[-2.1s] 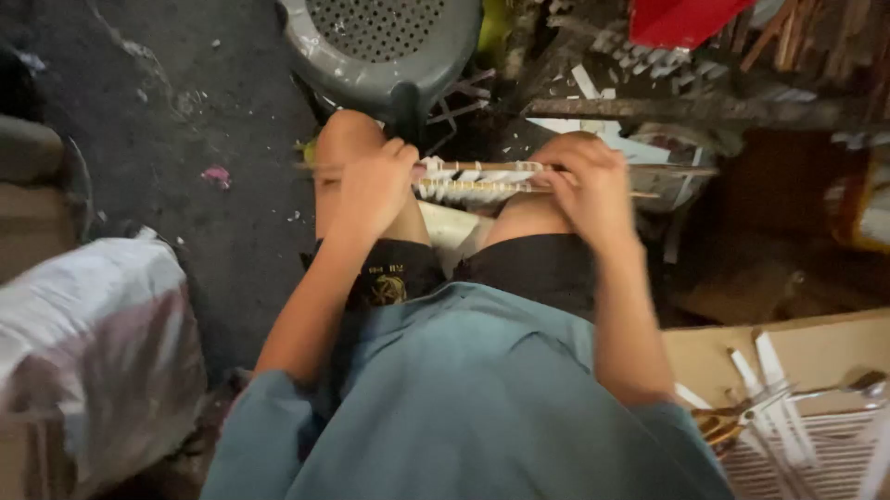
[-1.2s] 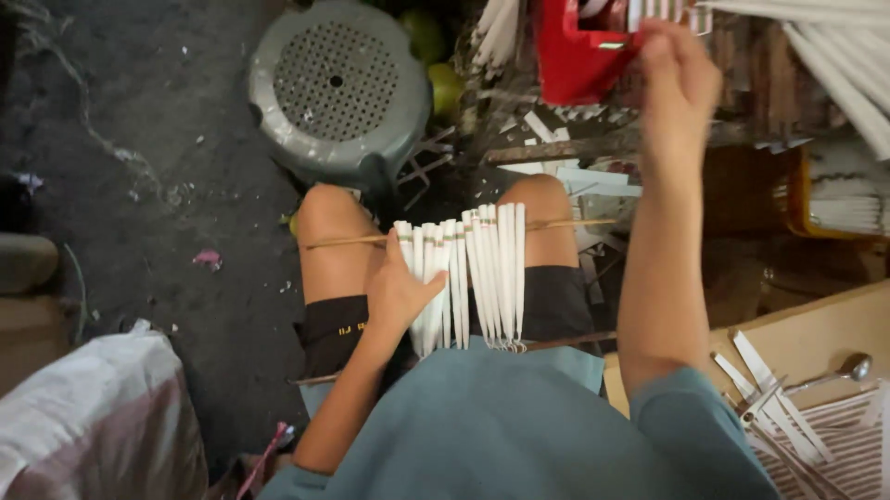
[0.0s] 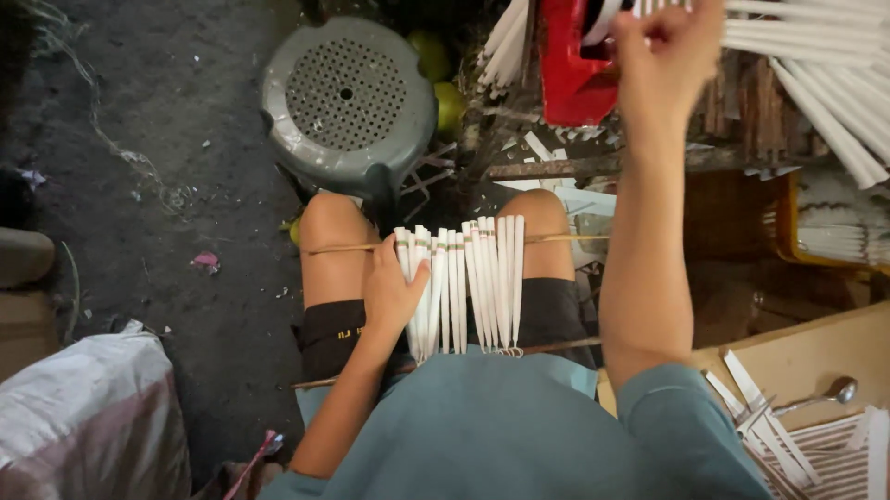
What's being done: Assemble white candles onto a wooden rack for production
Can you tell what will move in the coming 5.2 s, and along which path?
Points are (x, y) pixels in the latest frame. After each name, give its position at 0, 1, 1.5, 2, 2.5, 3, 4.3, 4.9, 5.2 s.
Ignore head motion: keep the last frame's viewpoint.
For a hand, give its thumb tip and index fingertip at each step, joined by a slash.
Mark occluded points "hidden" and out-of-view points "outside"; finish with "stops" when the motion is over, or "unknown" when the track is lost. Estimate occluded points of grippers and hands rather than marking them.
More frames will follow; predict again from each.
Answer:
small green-striped label: hidden (430, 262) (439, 259) (447, 256) (427, 258) (436, 248) (365, 245) (461, 235) (504, 230)
left hand: (423, 262)/(392, 236) (415, 220)/(429, 196) (436, 235)/(461, 223) (424, 235)/(444, 239) (429, 239)/(432, 261) (426, 236)/(434, 250) (351, 240)/(364, 241) (451, 242)/(456, 246) (456, 250)/(463, 249)
right hand: (621, 25)/outside (492, 262)/(476, 263) (446, 270)/(456, 277) (457, 256)/(467, 266) (467, 262)/(472, 266) (468, 254)/(466, 268) (647, 133)/(652, 155) (455, 256)/(455, 242) (512, 232)/(514, 230)

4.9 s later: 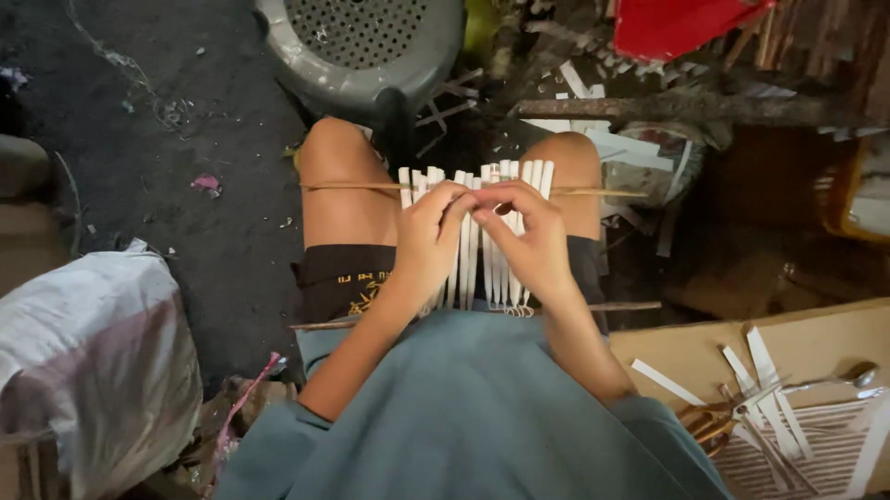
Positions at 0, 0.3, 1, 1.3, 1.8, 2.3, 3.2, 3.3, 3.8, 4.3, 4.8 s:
small green-striped label: (483, 185) (533, 183) (581, 188) (581, 186) (571, 197) (537, 206) hidden hidden hidden hidden hidden
left hand: (471, 193)/(476, 198) (475, 202)/(483, 200) (521, 228)/(530, 217) (548, 228)/(547, 180) (554, 230)/(559, 198) (545, 228)/(538, 200) (489, 201)/(491, 208) (490, 205)/(490, 214) (498, 203)/(498, 207) (595, 41)/outside (609, 26)/outside
right hand: (474, 211)/(476, 194) (542, 186)/(545, 183) (590, 191)/(595, 182) (589, 192)/(600, 183) (572, 194)/(576, 187) (547, 202)/(557, 195) outside outside (730, 24)/(689, 53) outside/(661, 20) outside

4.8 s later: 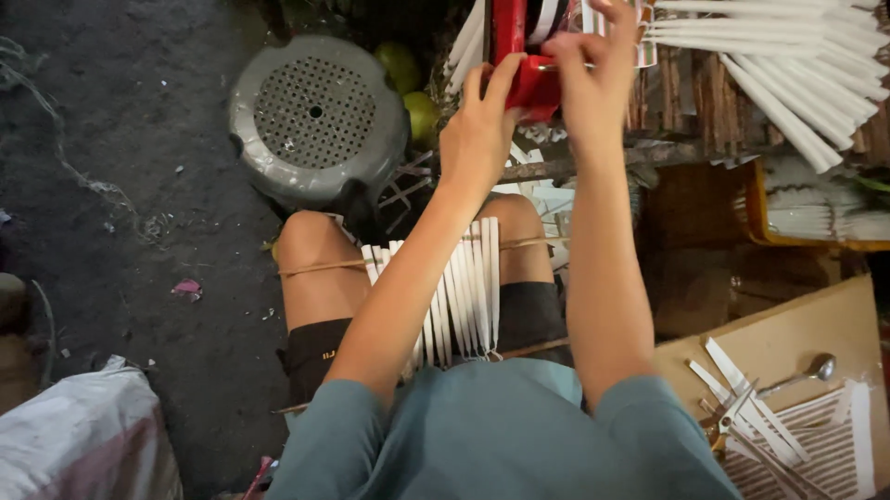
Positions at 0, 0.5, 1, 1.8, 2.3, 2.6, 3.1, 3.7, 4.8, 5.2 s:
small green-striped label: hidden hidden hidden hidden (453, 255) (448, 259) (440, 265) (433, 259) (526, 231) (553, 223)
left hand: (515, 109)/(519, 58) (512, 108)/(521, 57) (521, 104)/(517, 52) (444, 222)/(471, 206) (440, 222)/(467, 208) (434, 216)/(456, 207) (411, 230)/(434, 206) (401, 217)/(425, 213) (465, 227)/(474, 251) (489, 274)/(495, 270)
right hand: (554, 42)/outside (558, 76)/(620, 18) (566, 153)/(604, 89) (447, 254)/(448, 267) (458, 264)/(463, 273) (468, 258)/(469, 267) (444, 270)/(447, 283) (442, 263)/(446, 274) (493, 239)/(500, 245) (562, 232)/(565, 240)

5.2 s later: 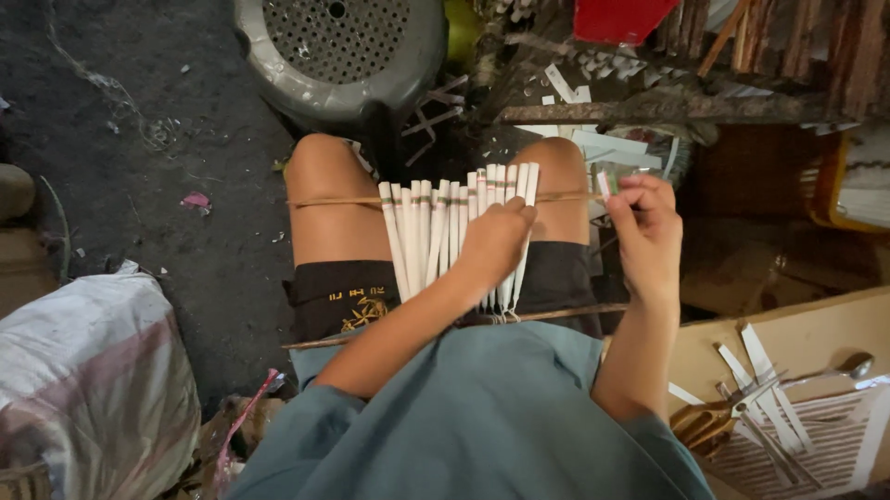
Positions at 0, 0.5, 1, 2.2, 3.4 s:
small green-striped label: (604, 185) (599, 191) (582, 185) (523, 192) hidden
left hand: (517, 231)/(523, 228) (545, 221)/(562, 164) (566, 226)/(567, 190) (542, 216)/(531, 186) (475, 150)/(481, 126)
right hand: (612, 197)/(614, 206) (609, 203)/(615, 202) (583, 194)/(590, 189) (540, 192)/(549, 193) (495, 221)/(548, 135)

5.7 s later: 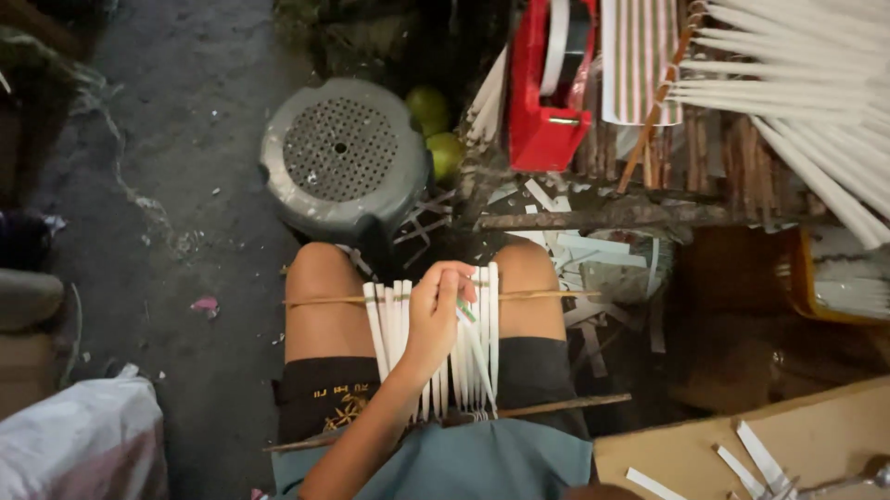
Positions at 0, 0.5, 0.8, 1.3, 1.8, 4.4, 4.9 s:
white candles strung on a wooden rod: (442, 347) (442, 347) (442, 347) (426, 339) (432, 336) (431, 353) (421, 351)
small green-striped label: (466, 311) (504, 304) (524, 301) (558, 300) (539, 298) hidden hidden
left hand: (451, 271)/(473, 275) (488, 292)/(507, 288) (495, 283)/(500, 275) (511, 334)/(514, 280) (530, 327)/(530, 301) (415, 314)/(400, 300) (370, 292)/(373, 304)
right hand: outside/(668, 440) (489, 325)/(489, 317) (526, 310)/(527, 307) (566, 305)/(573, 292) (532, 300)/(538, 291) (617, 355)/(618, 331) (560, 95)/(550, 103)

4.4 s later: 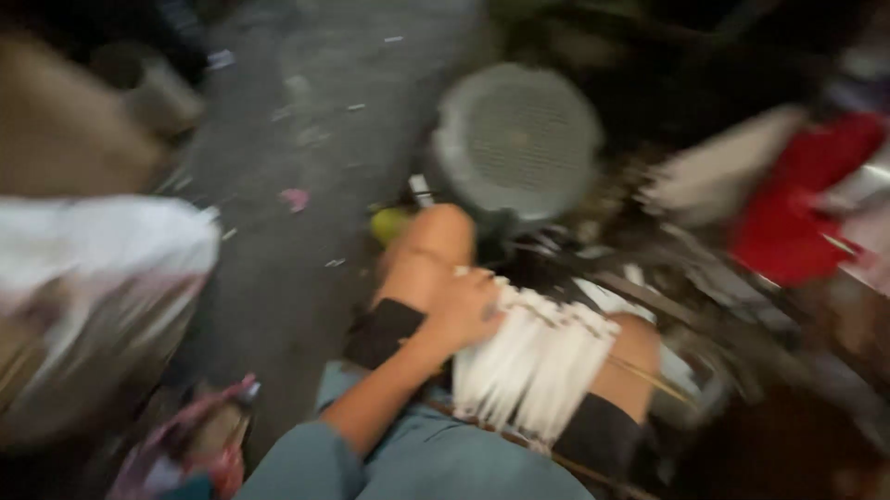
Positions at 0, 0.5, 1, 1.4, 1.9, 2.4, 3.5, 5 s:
small green-striped label: hidden hidden hidden hidden hidden (522, 300) (560, 321) (510, 330)
left hand: (504, 316)/(496, 296) (481, 275)/(473, 286) (483, 281)/(474, 288) (478, 277)/(481, 259) (520, 282)/(544, 273) (503, 275)/(527, 277) (494, 367)/(511, 321) (510, 347)/(508, 320)
right hand: (761, 480)/(763, 456) (813, 210)/(793, 211) (795, 258)/(785, 278) (830, 307)/(792, 303) (512, 322)/(515, 333) (536, 310)/(539, 308) (572, 325)/(570, 316) (522, 333)/(526, 327)

